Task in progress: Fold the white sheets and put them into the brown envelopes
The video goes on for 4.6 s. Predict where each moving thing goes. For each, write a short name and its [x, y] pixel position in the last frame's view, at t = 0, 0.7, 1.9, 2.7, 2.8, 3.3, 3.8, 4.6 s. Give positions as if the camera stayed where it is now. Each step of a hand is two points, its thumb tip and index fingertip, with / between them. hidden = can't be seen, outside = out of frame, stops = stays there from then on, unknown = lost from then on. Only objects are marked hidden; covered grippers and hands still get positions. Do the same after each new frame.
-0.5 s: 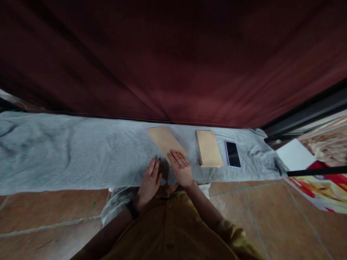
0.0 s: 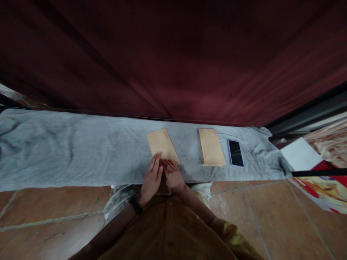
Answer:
brown envelope: [163, 148] [163, 147] [162, 149] [162, 147] [162, 148] [162, 150] [163, 148] [176, 145]
left hand: [161, 168]/[160, 155] [167, 168]/[168, 157] [169, 165]/[167, 154] [168, 166]/[167, 154] [167, 167]/[167, 156] [157, 172]/[157, 160] [156, 171]/[157, 160] [175, 164]/[174, 161]
right hand: [163, 174]/[158, 165] [174, 167]/[170, 160] [159, 142]/[159, 133] [171, 164]/[170, 153] [173, 166]/[172, 155] [179, 164]/[177, 155] [176, 163]/[175, 157] [190, 159]/[191, 156]

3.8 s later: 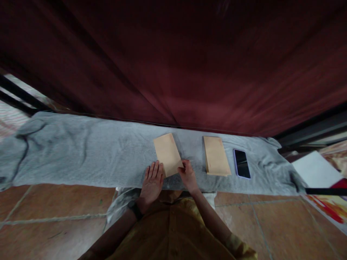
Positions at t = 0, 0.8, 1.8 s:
brown envelope: [168, 154] [181, 151] [219, 154]
left hand: [161, 176]/[162, 165] [180, 170]/[179, 167] [214, 168]/[210, 162]
right hand: [181, 169]/[180, 163] [194, 166]/[195, 163] [232, 168]/[231, 168]

